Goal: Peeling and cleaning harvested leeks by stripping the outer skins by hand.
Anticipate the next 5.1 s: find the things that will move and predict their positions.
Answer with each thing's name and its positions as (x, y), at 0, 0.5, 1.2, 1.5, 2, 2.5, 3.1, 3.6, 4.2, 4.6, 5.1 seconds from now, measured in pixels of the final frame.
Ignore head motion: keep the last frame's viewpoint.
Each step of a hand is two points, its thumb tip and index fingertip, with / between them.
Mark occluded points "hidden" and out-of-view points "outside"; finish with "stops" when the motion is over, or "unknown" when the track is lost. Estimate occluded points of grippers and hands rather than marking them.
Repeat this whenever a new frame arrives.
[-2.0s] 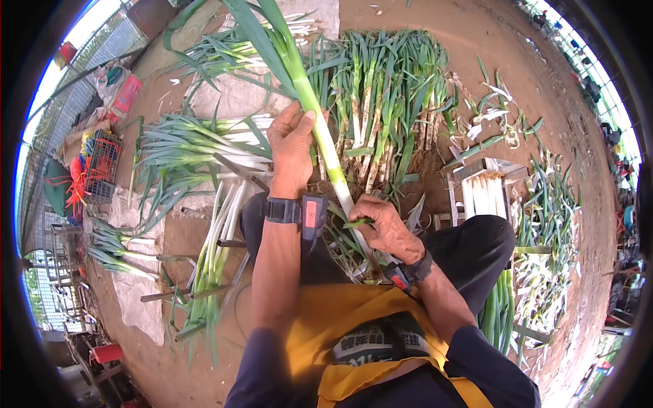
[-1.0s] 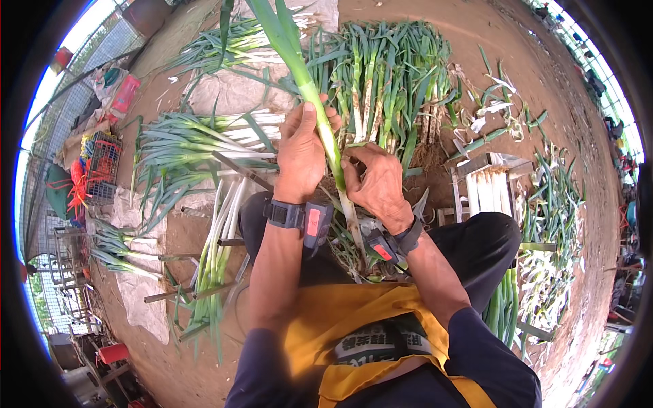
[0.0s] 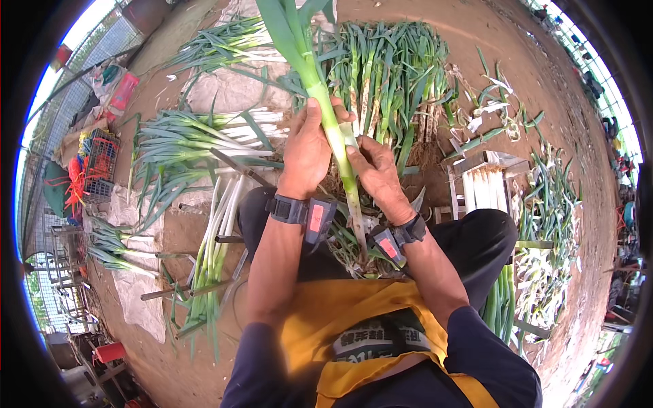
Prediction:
large leek with long white stalk: (323, 107) (316, 113) (307, 115) (309, 113) (295, 116) (273, 111) (290, 119) (289, 121) (277, 120) (280, 122) (274, 122)
left hand: (310, 99)/(340, 101) (295, 91)/(324, 95) (290, 96)/(308, 100) (294, 98)/(311, 100) (277, 93)/(293, 96) (249, 90)/(265, 90) (276, 94)/(283, 100) (275, 97)/(288, 102) (259, 96)/(272, 102) (264, 97)/(278, 103) (254, 95)/(268, 101)
right hand: (350, 150)/(349, 156) (370, 226)/(373, 227) (336, 183)/(349, 168) (338, 187)/(348, 178) (340, 224)/(339, 222) (383, 261)/(383, 256) (339, 172)/(343, 156) (346, 188)/(343, 183) (342, 181)/(344, 162) (339, 179)/(347, 172) (369, 197)/(373, 193)

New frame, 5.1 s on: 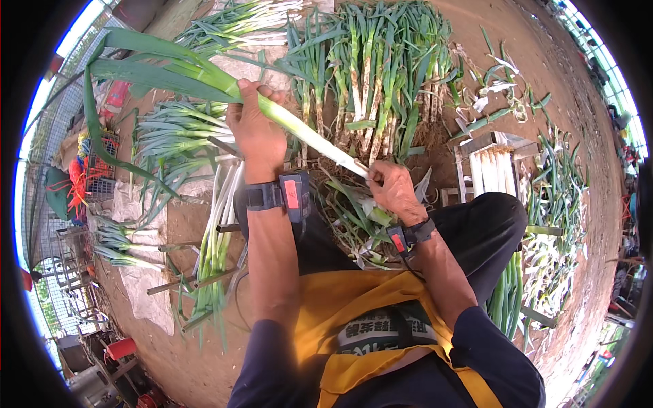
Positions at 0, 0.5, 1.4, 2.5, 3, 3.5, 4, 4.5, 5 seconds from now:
large leek with long white stalk: (267, 107) (277, 104) (282, 105) (288, 107) (282, 114) (270, 119) (250, 121) (245, 127) (235, 126)
left hand: (243, 81)/(259, 86) (255, 77)/(268, 84) (263, 76)/(280, 82) (255, 78)/(282, 79) (239, 79)/(266, 79) (207, 90)/(237, 84) (183, 98)/(216, 88) (170, 111)/(204, 97) (157, 119)/(195, 98)
right hand: (372, 180)/(376, 176) (345, 171)/(344, 159) (349, 169)/(347, 156) (347, 179)/(357, 174) (381, 171)/(392, 172) (408, 200)/(418, 196) (407, 215)/(407, 210) (413, 206)/(418, 203) (386, 210)/(392, 212)

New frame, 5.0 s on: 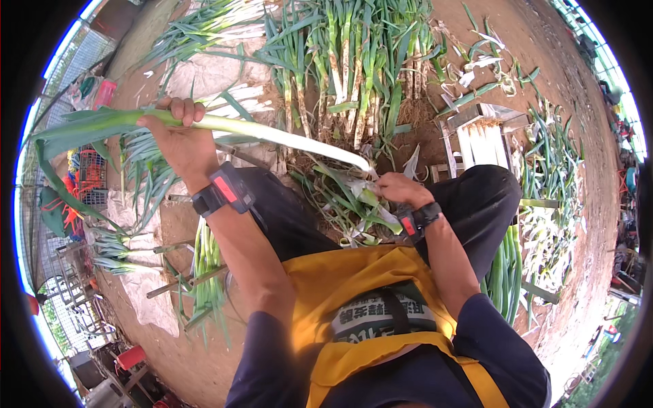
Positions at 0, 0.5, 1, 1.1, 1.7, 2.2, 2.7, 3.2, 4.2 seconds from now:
large leek with long white stalk: (209, 121) (211, 128) (222, 128) (226, 127) (232, 133) (221, 129) stops
left hand: (134, 125)/(167, 100) (129, 136)/(164, 115) (136, 124)/(173, 112) (140, 118)/(179, 109) (145, 116)/(185, 111) (127, 137)/(168, 120) (124, 145)/(164, 124) (130, 143)/(169, 121) (162, 129)/(185, 115)
right hand: (374, 191)/(381, 193) (408, 166)/(407, 159) (355, 181)/(350, 166) (351, 183)/(346, 170) (354, 193)/(348, 189) (396, 141)/(389, 147) (386, 162)/(390, 139) (373, 164)/(379, 155) (396, 163)/(398, 159)

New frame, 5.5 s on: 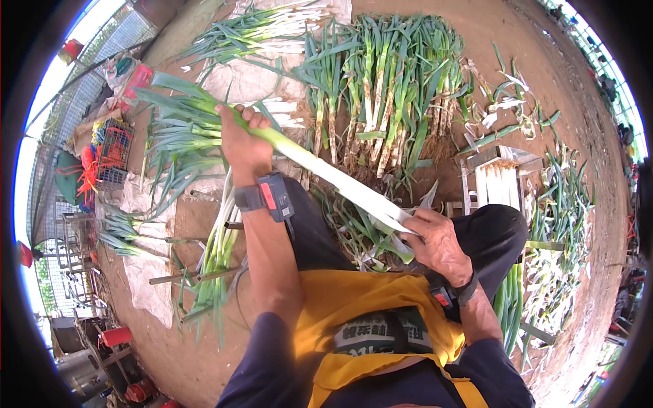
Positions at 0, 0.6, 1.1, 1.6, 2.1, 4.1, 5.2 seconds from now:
large leek with long white stalk: (270, 136) (262, 134) (259, 123) (215, 103) hidden hidden hidden
left hand: (219, 105)/(239, 110) (196, 115)/(218, 114) (211, 102)/(240, 93) (225, 89)/(221, 84) (267, 91)/(280, 96) (81, 287)/(77, 281) (321, 68)/(330, 75)
right hand: (412, 236)/(410, 225) (438, 236)/(434, 216) (421, 221)/(419, 215) (310, 144)/(309, 124) (380, 177)/(384, 180) (374, 197)/(374, 191) (389, 153)/(392, 158)

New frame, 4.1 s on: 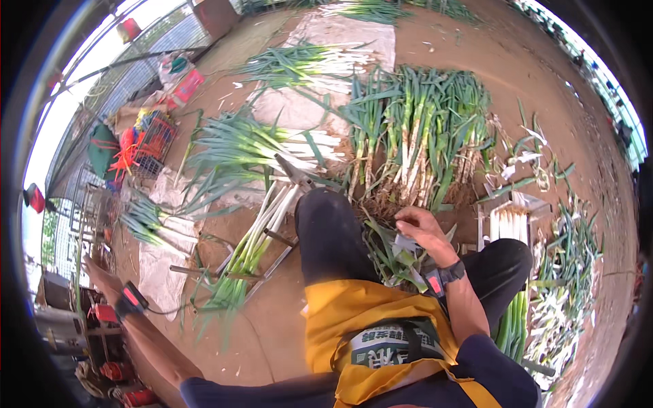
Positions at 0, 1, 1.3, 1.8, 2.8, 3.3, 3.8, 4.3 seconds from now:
thick leek with muddy skin: hidden hidden hidden (431, 137) (404, 146) (395, 143) (397, 150) (398, 150)
green outer leek leaf: hidden hidden hidden hidden hidden hidden (438, 131) (388, 204)
left hand: (83, 261)/(79, 254) (368, 111)/(371, 118) (353, 115)/(356, 123) (388, 115)/(391, 122) (390, 119)/(402, 128) (383, 112)/(396, 125) (397, 120)/(406, 124) (402, 123)/(410, 128)
right hand: (395, 225)/(394, 221) (404, 194)/(406, 198) (377, 190)/(386, 193) (421, 166)/(417, 171) (409, 276)/(415, 255) (413, 202)/(403, 201) (412, 150)/(406, 144) (404, 226)/(400, 224)

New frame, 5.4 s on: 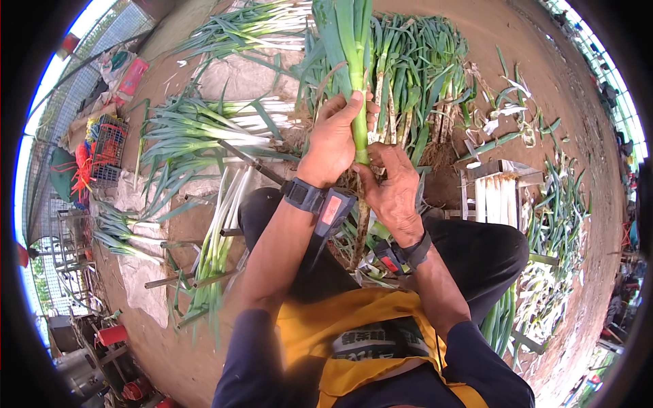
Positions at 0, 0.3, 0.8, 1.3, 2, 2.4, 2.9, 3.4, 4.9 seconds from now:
thick leek with muddy skin: (359, 122) (362, 124) (347, 119) (356, 123) (356, 126) (352, 126) (362, 126) (373, 119) (361, 119)
left hand: (358, 92)/(371, 96) (363, 95)/(374, 99) (339, 79)/(354, 83) (353, 87)/(363, 88) (353, 94)/(365, 94) (347, 90)/(358, 92) (357, 91)/(365, 89) (357, 91)/(372, 88) (353, 93)/(355, 95)
right hand: (364, 169)/(372, 148) (368, 168)/(370, 157) (371, 247)/(369, 243) (370, 167)/(376, 156) (368, 169)/(374, 163) (373, 219)/(377, 213) (368, 167)/(381, 143) (383, 165)/(395, 147) (372, 176)/(376, 158)

